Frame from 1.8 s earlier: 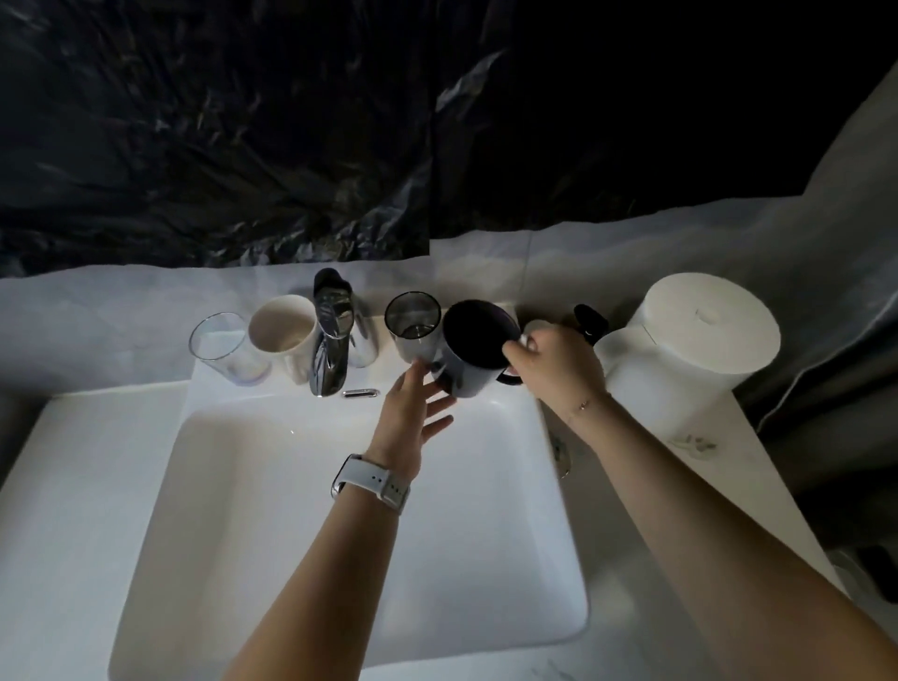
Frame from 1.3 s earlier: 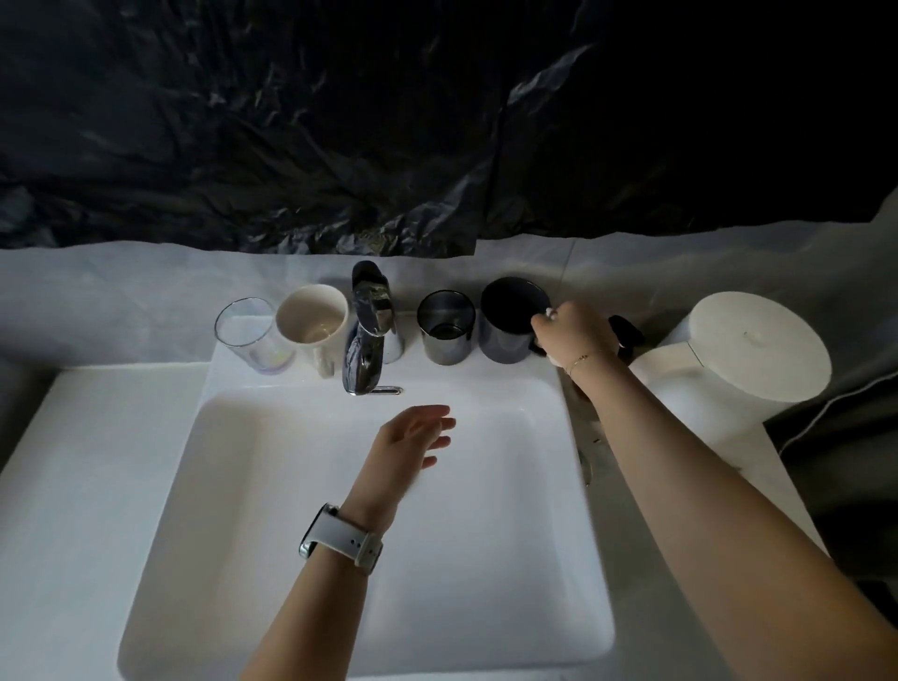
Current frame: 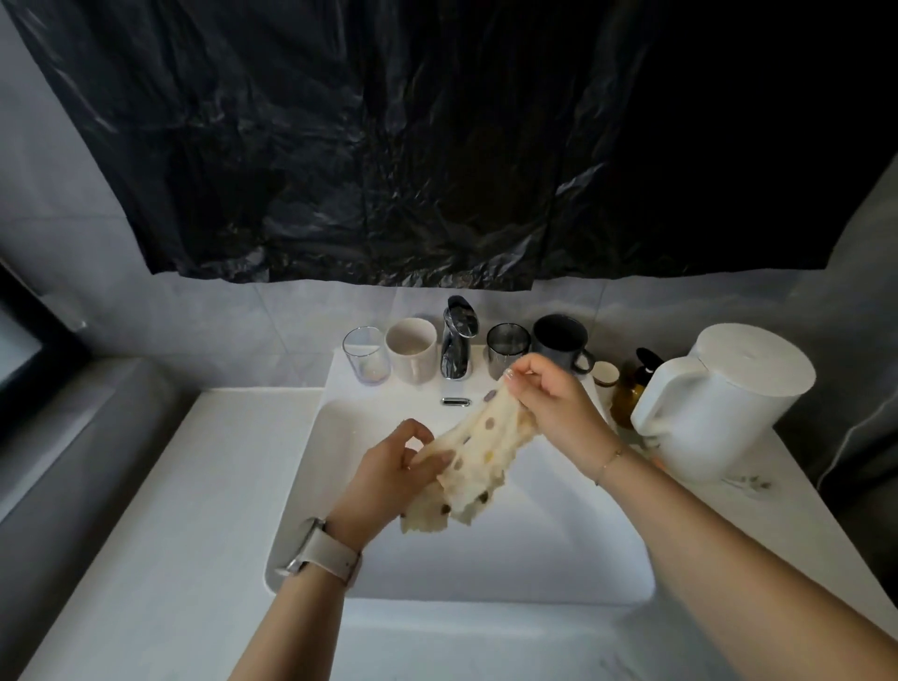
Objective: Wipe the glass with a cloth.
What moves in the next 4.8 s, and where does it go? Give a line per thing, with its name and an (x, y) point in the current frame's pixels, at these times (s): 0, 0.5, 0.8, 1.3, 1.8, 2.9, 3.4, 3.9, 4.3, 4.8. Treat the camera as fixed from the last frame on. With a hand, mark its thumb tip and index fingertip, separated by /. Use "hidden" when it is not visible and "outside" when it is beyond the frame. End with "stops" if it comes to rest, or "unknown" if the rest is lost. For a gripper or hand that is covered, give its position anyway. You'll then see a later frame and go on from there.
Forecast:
cream spotted cloth: (470, 456) (469, 431) (469, 435) (475, 489) (469, 476) (489, 460) (488, 478) (481, 493) (470, 478) (486, 478)
left hand: (449, 451)/(431, 454) (407, 462)/(396, 468) (437, 462)/(421, 451) (454, 458)/(448, 450) (456, 495)/(482, 509) (458, 433)/(469, 446) (464, 433)/(464, 452) (466, 456)/(448, 474) (431, 425)/(471, 446) (515, 514)/(490, 506)
right hand: (508, 373)/(505, 386) (493, 359)/(501, 380) (523, 380)/(530, 388) (468, 486)/(461, 488) (475, 447)/(469, 453) (516, 497)/(515, 433) (495, 498)/(511, 499) (479, 503)/(503, 504) (504, 473)/(512, 471) (520, 467)/(510, 463)

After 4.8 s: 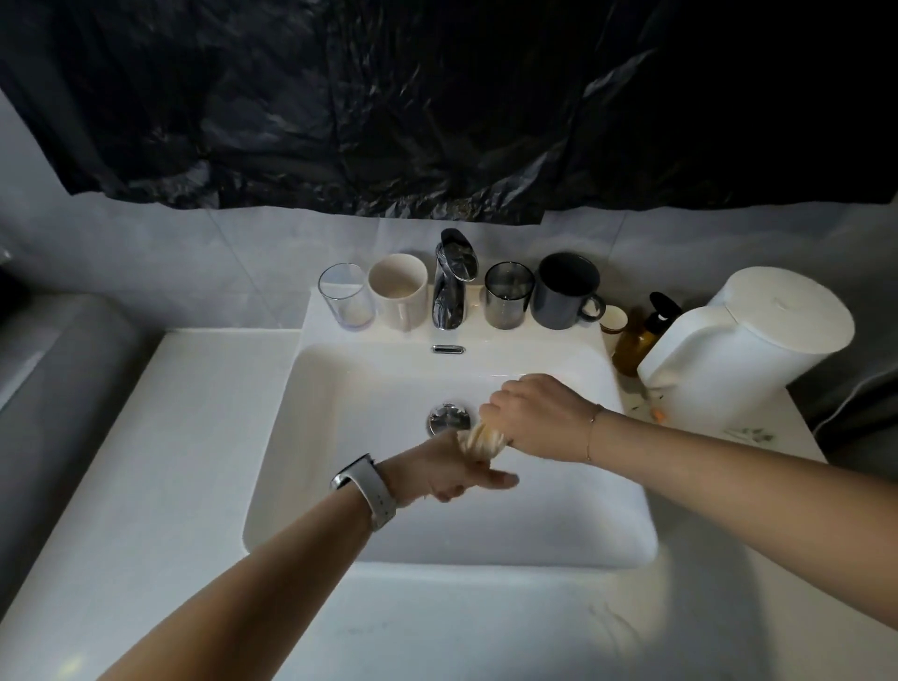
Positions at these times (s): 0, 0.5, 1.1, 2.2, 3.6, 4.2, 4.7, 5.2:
cream spotted cloth: (483, 441) (453, 458) (457, 444) (376, 439) (394, 397) (464, 405) (531, 491) (552, 478)
clear drinking glass: (347, 295) (347, 295) (347, 295) (347, 295) (341, 299) (422, 434) (484, 449) (508, 440)
left hand: (515, 482)/(486, 471) (445, 443)/(427, 459) (435, 445)/(430, 420) (352, 328)/(335, 372) (358, 313)/(336, 282) (435, 455)/(417, 410) (489, 428)/(467, 418) (481, 406)/(488, 404)
right hand: (520, 428)/(509, 424) (450, 482)/(477, 474) (477, 433)/(487, 451) (402, 432)/(425, 402) (407, 372)/(405, 375) (448, 399)/(437, 425) (512, 411)/(506, 452) (534, 386)/(494, 408)

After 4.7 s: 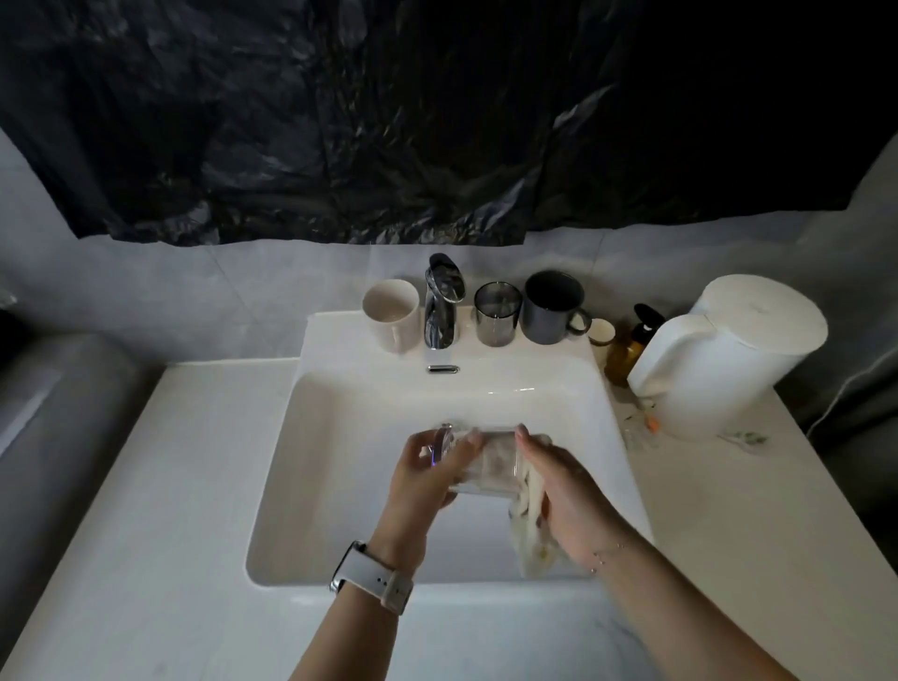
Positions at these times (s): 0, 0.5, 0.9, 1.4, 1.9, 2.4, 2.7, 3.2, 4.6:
cream spotted cloth: (526, 498) (547, 485) (553, 479) (551, 461) (545, 511) (551, 461) (544, 517) (538, 469) (597, 437)
clear drinking glass: (480, 461) (506, 447) (513, 450) (524, 454) (514, 472) (520, 483) (527, 465) (519, 474) (503, 430)
left hand: (482, 439)/(462, 432) (475, 419)/(483, 418) (486, 422)/(499, 422) (487, 413)/(528, 442) (476, 431)/(490, 440) (491, 441)/(533, 469) (517, 457)/(505, 421) (501, 450)/(540, 489) (468, 415)/(510, 440)
right hand: (504, 422)/(501, 462) (524, 397)/(488, 421) (531, 422)/(500, 451) (532, 421)/(535, 472) (528, 424)/(502, 464) (536, 442)/(545, 502) (563, 405)/(509, 437) (509, 491)/(534, 509) (661, 388)/(583, 378)

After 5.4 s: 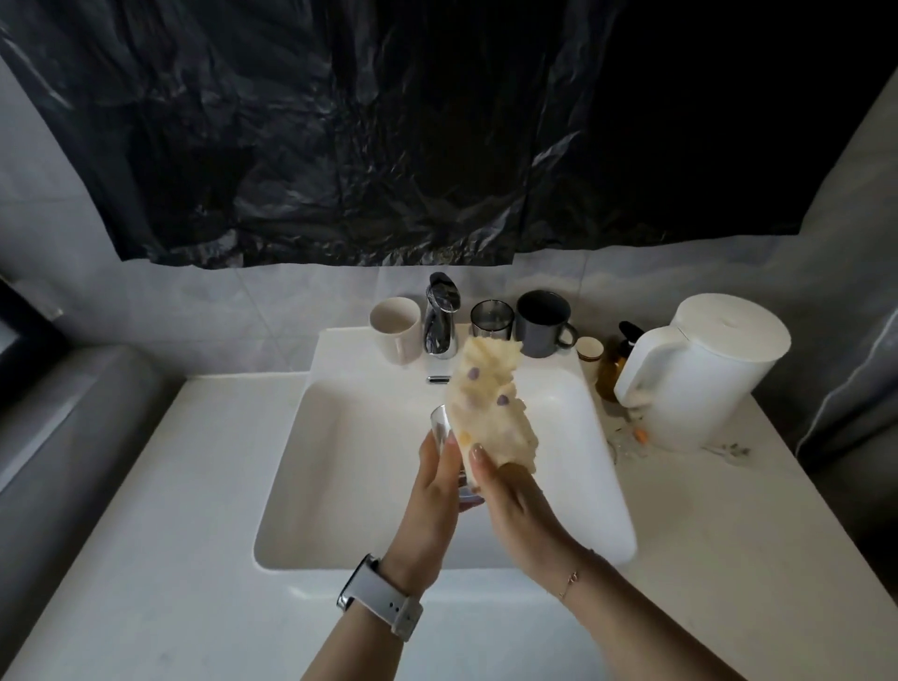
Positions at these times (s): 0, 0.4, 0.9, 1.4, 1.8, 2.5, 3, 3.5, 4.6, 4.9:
cream spotted cloth: (490, 410) (495, 461) (499, 538) (497, 484) (501, 510) (505, 490) (498, 497) (488, 449) (493, 460) (476, 468)
clear drinking glass: (453, 449) (442, 445) (483, 466) (476, 451) (504, 464) (485, 442) (478, 437) (451, 431) (462, 457) (444, 448)
left hand: (462, 427)/(475, 416) (444, 427)/(448, 414) (495, 460)/(471, 427) (476, 430)/(463, 434) (489, 422)/(482, 440) (480, 408)/(480, 432) (482, 408)/(470, 423) (434, 402)/(462, 414) (472, 431)/(459, 446) (473, 432)/(471, 449)
right hand: (470, 451)/(445, 463) (480, 451)/(459, 445) (528, 436)/(471, 451) (518, 417)/(474, 437) (548, 423)/(491, 426) (518, 406)/(476, 419) (506, 411)/(469, 428) (490, 452)/(503, 453) (482, 420)/(464, 433) (481, 435)/(482, 429)

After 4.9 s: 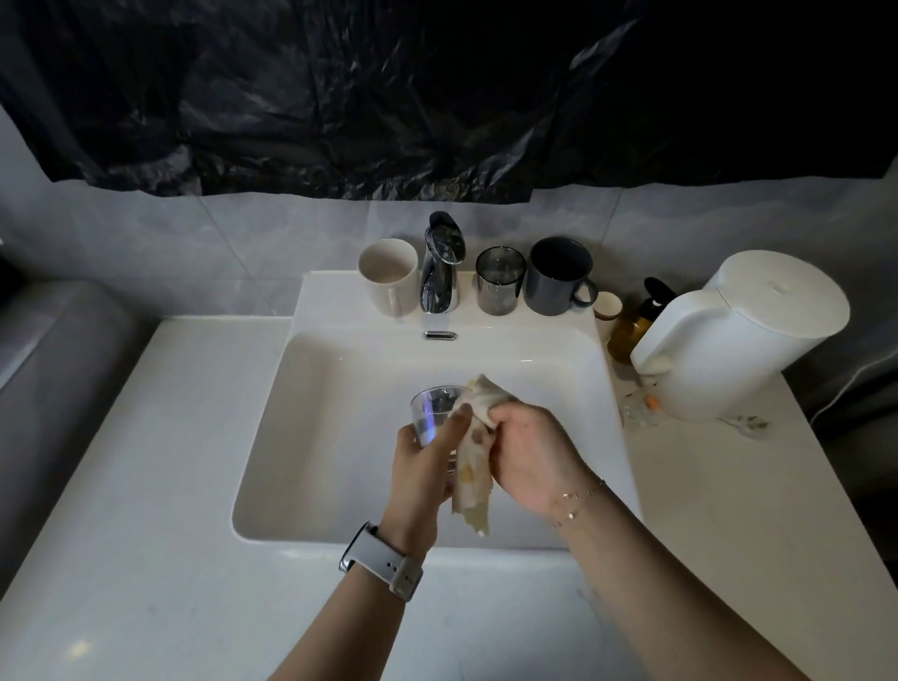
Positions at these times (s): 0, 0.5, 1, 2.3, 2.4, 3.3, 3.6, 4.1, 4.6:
cream spotted cloth: (476, 452) (474, 496) (483, 462) (487, 449) (489, 452) (458, 412) (456, 450) (468, 464) (490, 445)
clear drinking glass: (439, 424) (447, 426) (455, 427) (476, 420) (475, 427) (410, 393) (423, 422) (438, 435) (440, 443)
left hand: (473, 411)/(470, 424) (480, 409)/(445, 418) (466, 401)/(455, 418) (459, 368)/(491, 394) (455, 376)/(497, 391) (373, 375)/(412, 390) (439, 426)/(405, 397) (425, 403)/(428, 406) (412, 392)/(436, 425)
right hand: (483, 413)/(485, 409) (477, 402)/(445, 422) (493, 383)/(478, 400) (516, 380)/(484, 389) (517, 378)/(485, 386) (457, 400)/(450, 440) (467, 373)/(442, 403) (479, 385)/(440, 421) (507, 396)/(510, 461)

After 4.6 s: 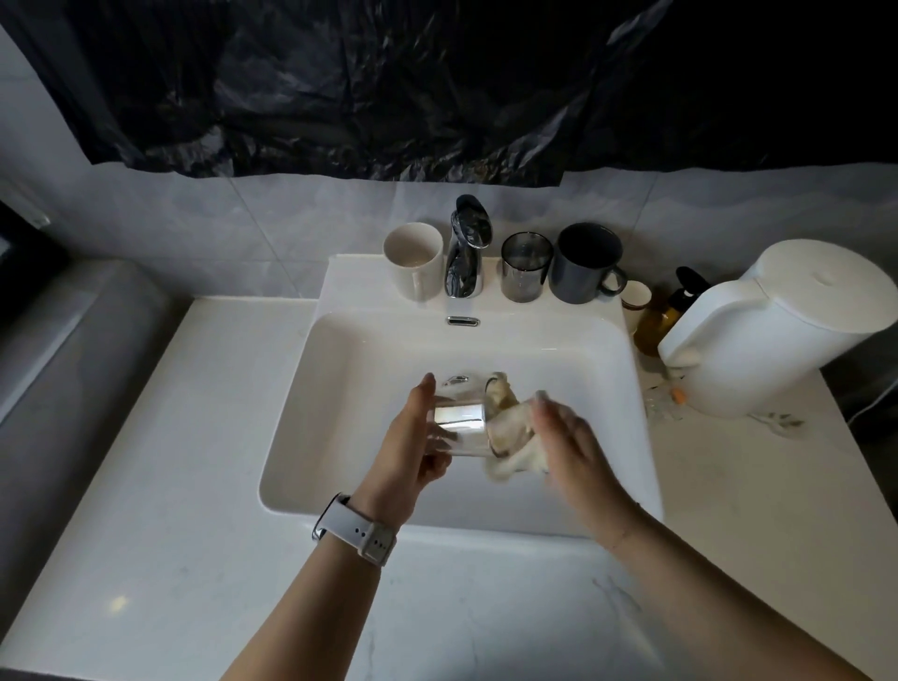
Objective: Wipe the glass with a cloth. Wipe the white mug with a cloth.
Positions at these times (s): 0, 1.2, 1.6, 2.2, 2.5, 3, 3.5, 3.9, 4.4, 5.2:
cream spotted cloth: (512, 430) (529, 431) (511, 407) (545, 416) (547, 441) (534, 463) (389, 418) (349, 399) (376, 421) (500, 355)
clear drinking glass: (462, 427) (482, 400) (471, 406) (452, 402) (485, 410) (470, 441) (267, 428) (204, 412) (225, 438) (232, 419)
left hand: (435, 375)/(458, 409) (521, 412)/(483, 368) (510, 426)/(479, 385) (444, 361)/(463, 373) (450, 374)/(489, 391) (464, 450)/(431, 384) (331, 444)/(269, 403) (250, 425)/(196, 407) (260, 457)/(211, 436) (422, 274)/(417, 291)
right hand: (532, 382)/(531, 447) (531, 354)/(516, 380) (486, 387)/(469, 395) (554, 384)/(530, 383) (531, 417)/(520, 414) (502, 394)/(519, 423) (363, 359)/(379, 385) (362, 347)/(341, 379) (364, 395)/(368, 415) (523, 314)/(506, 316)

